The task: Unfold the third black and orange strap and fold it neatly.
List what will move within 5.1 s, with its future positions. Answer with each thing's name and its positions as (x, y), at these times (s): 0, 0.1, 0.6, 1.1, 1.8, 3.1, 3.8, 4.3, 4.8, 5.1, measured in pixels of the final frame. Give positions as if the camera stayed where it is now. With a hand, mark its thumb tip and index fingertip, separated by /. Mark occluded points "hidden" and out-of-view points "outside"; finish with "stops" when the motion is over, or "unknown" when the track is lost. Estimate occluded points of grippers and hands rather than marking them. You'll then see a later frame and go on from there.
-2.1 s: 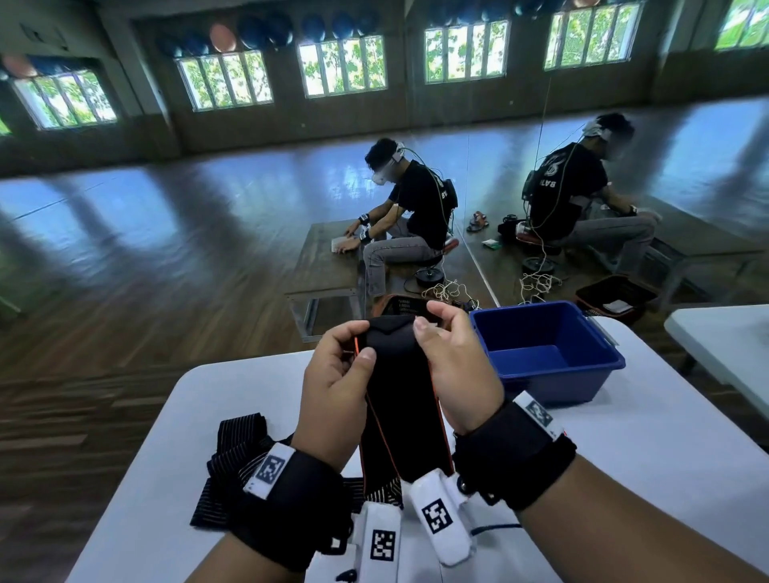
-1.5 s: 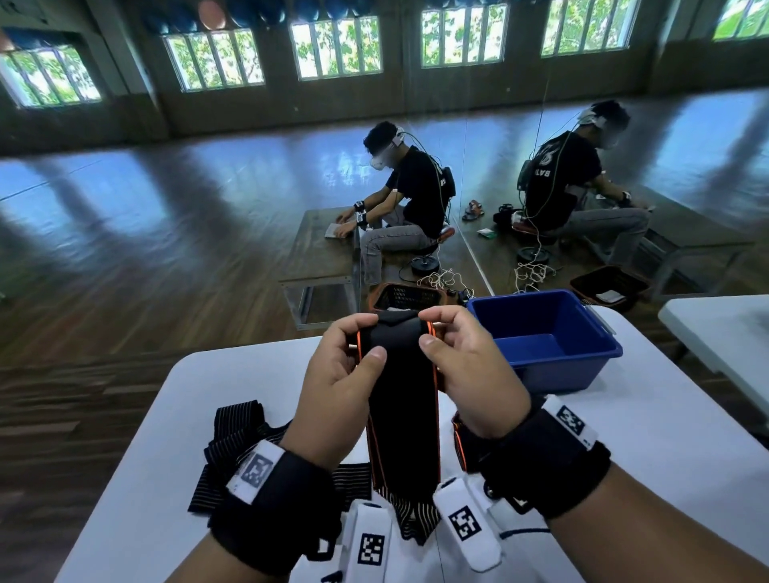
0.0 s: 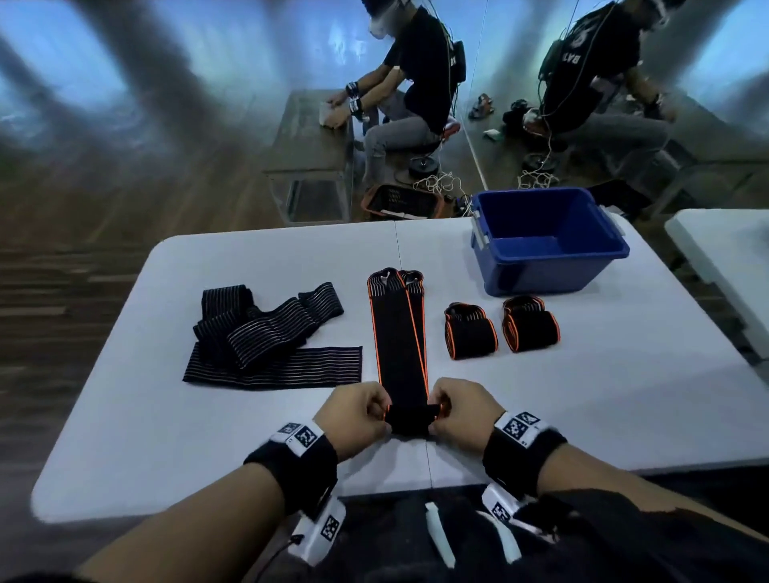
left hand: (383, 431)/(388, 416) (372, 431)/(390, 424) (374, 331)/(373, 322) (380, 307)/(372, 294) (379, 309)/(378, 301) (383, 447)/(387, 417) (388, 419)/(372, 433) (389, 421)/(383, 412) (390, 438)/(383, 405) (379, 403)/(380, 415)
right hand: (437, 429)/(433, 412) (448, 432)/(430, 423) (428, 326)/(420, 309) (419, 317)/(420, 306) (416, 322)/(414, 305) (434, 452)/(425, 423) (412, 412)/(438, 431) (412, 414)/(416, 403) (416, 433)/(414, 406) (408, 393)/(430, 413)

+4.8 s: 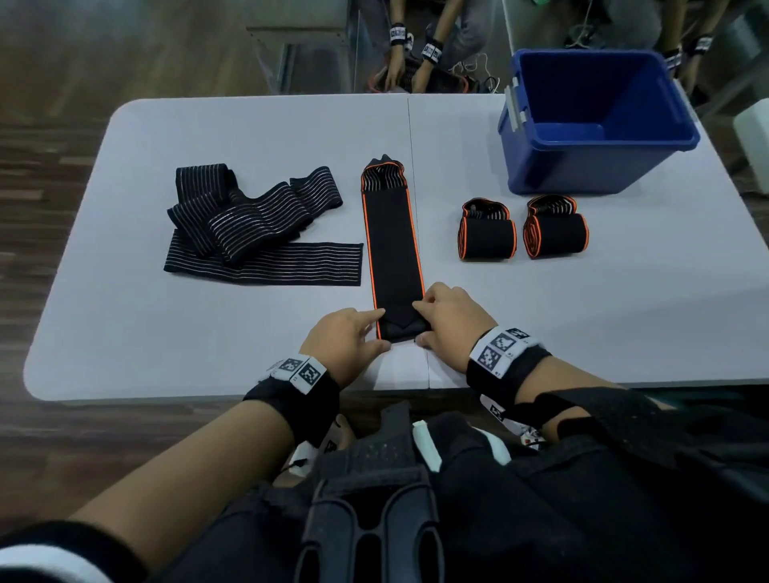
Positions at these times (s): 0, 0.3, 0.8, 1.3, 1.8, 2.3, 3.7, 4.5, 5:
black strap with orange edges: (392, 252) (392, 240) (392, 249) (391, 248) (394, 243) (399, 256) (403, 252) (408, 235) (416, 224)
left hand: (389, 338)/(383, 305) (379, 302)/(379, 315) (380, 299)/(369, 320) (381, 297)/(380, 285) (382, 298)/(382, 277) (386, 285)/(374, 309) (384, 295)/(372, 253) (387, 240)/(382, 251) (375, 230)/(374, 225)
right hand: (416, 335)/(416, 308) (411, 294)/(433, 316) (405, 287)/(438, 305) (412, 291)/(419, 284) (414, 301)/(410, 293) (423, 290)/(434, 314) (428, 291)/(421, 265) (433, 247)/(436, 246) (441, 242)/(437, 238)

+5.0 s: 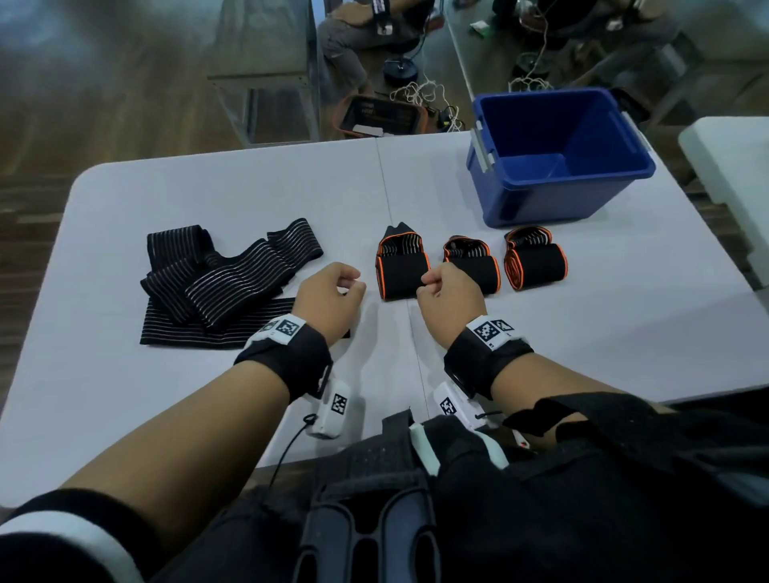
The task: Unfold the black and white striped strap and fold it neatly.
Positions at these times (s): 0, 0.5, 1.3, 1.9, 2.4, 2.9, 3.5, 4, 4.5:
black and white striped strap: (236, 281) (242, 285) (202, 311) (282, 322) (299, 313) (273, 315) (140, 200) (130, 124) (247, 87)
left hand: (360, 281)/(358, 275) (246, 328)/(213, 284) (171, 300)/(198, 323) (188, 312)/(194, 319) (208, 331)/(199, 316) (208, 354)/(206, 345) (6, 127)/(15, 118) outside outside
right hand: (427, 287)/(423, 282) (333, 310)/(326, 311) (199, 408)/(224, 342) (320, 341)/(323, 332) (335, 323)/(326, 326) (322, 348)/(291, 330) (130, 94)/(174, 142) outside outside

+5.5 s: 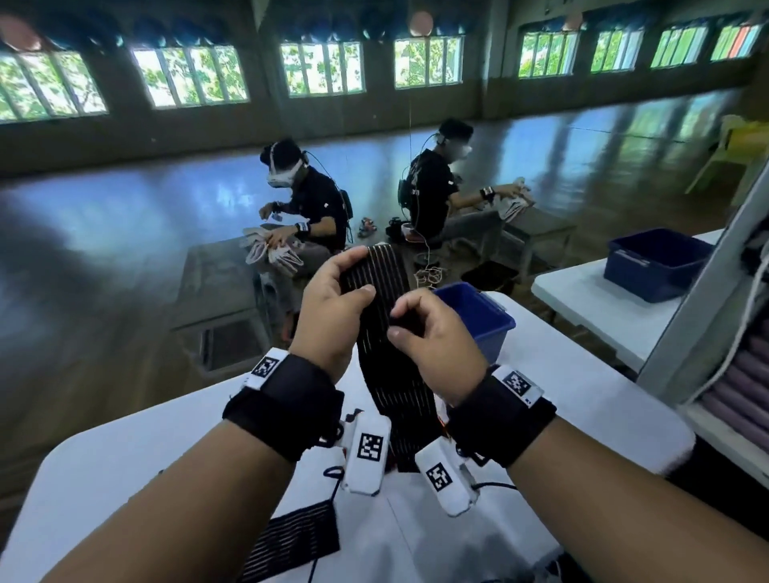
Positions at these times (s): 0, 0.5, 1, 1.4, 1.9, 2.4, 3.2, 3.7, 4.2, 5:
black and white striped strap: (390, 355) (318, 462) (331, 506) (311, 514) (310, 519) (317, 513) (315, 510) (310, 504) (317, 511) (319, 525)
black and white striped strap: (288, 541) (288, 541) (288, 541) (156, 557) (142, 544) (157, 568) stops
left hand: (366, 294)/(369, 254) (262, 359)/(259, 331) (301, 465)/(287, 433) (259, 559)/(236, 504) (253, 468)/(247, 466) (291, 418)/(290, 413) (280, 401)/(269, 395) outside outside outside
right hand: (389, 335)/(393, 320) (350, 559)/(344, 529) (366, 582)/(359, 542) outside/(337, 563) outside outside outside outside outside outside

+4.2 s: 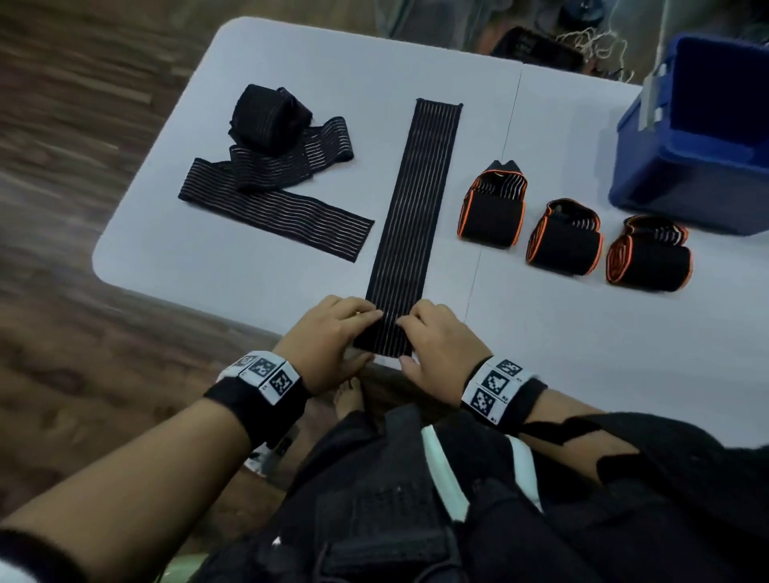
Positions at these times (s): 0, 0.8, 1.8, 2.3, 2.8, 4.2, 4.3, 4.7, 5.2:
black and white striped strap: (411, 226) (405, 241) (399, 238) (400, 237) (397, 242) (391, 251) (390, 253) (390, 256) (394, 248)
left hand: (368, 361)/(377, 316) (359, 350)/(370, 319) (371, 316)/(371, 297) (369, 333)/(377, 290) (368, 304)/(359, 319) (366, 298)/(362, 313) (367, 295)/(354, 320) (371, 311)/(370, 261) (370, 288)/(375, 262)
right hand: (403, 358)/(404, 333) (408, 358)/(404, 331) (406, 318)/(422, 302) (403, 334)/(416, 301) (417, 300)/(424, 333) (419, 306)/(424, 311) (418, 306)/(423, 316) (406, 324)/(430, 274) (413, 294)/(423, 271)

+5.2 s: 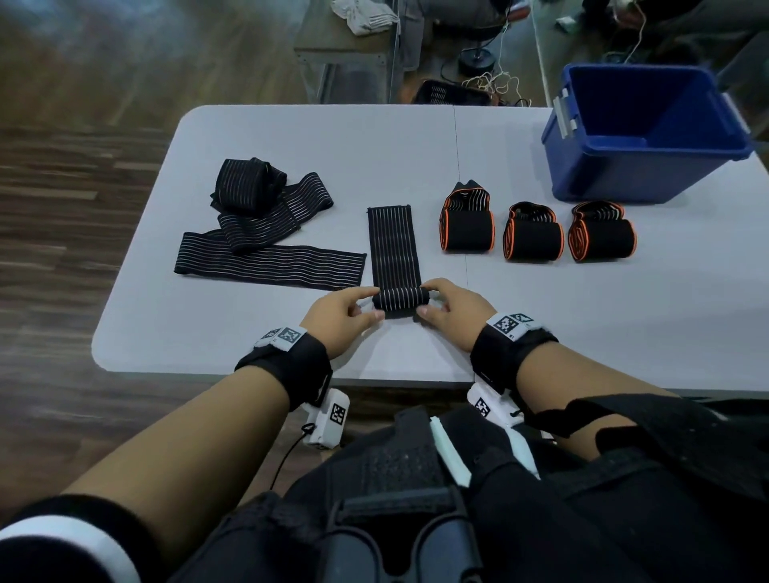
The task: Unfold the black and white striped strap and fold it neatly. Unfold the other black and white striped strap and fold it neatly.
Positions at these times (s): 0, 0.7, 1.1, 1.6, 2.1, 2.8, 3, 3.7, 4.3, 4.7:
black and white striped strap: (396, 268) (399, 283) (398, 284) (402, 288) (403, 282) (575, 308) (617, 302) (627, 302) stops
black and white striped strap: (264, 233) (264, 233) (264, 233) (264, 233) (264, 233) (264, 233) (264, 233) (264, 233) (267, 234) (282, 238)
left hand: (380, 310)/(377, 287) (383, 334)/(369, 275) (380, 317)/(375, 276) (377, 298)/(376, 310) (378, 284)/(376, 268) (561, 310)/(559, 287) (617, 324)/(603, 292) (459, 277)/(457, 277) (351, 286)/(347, 286) (380, 284)/(384, 285)
right hand: (420, 306)/(422, 286) (412, 328)/(426, 274) (417, 312)/(424, 277) (426, 281)/(432, 306) (424, 289)/(430, 271) (606, 316)/(614, 304) (649, 319)/(657, 301) (517, 257)/(518, 261) (409, 269)/(408, 268) (399, 271)/(386, 253)

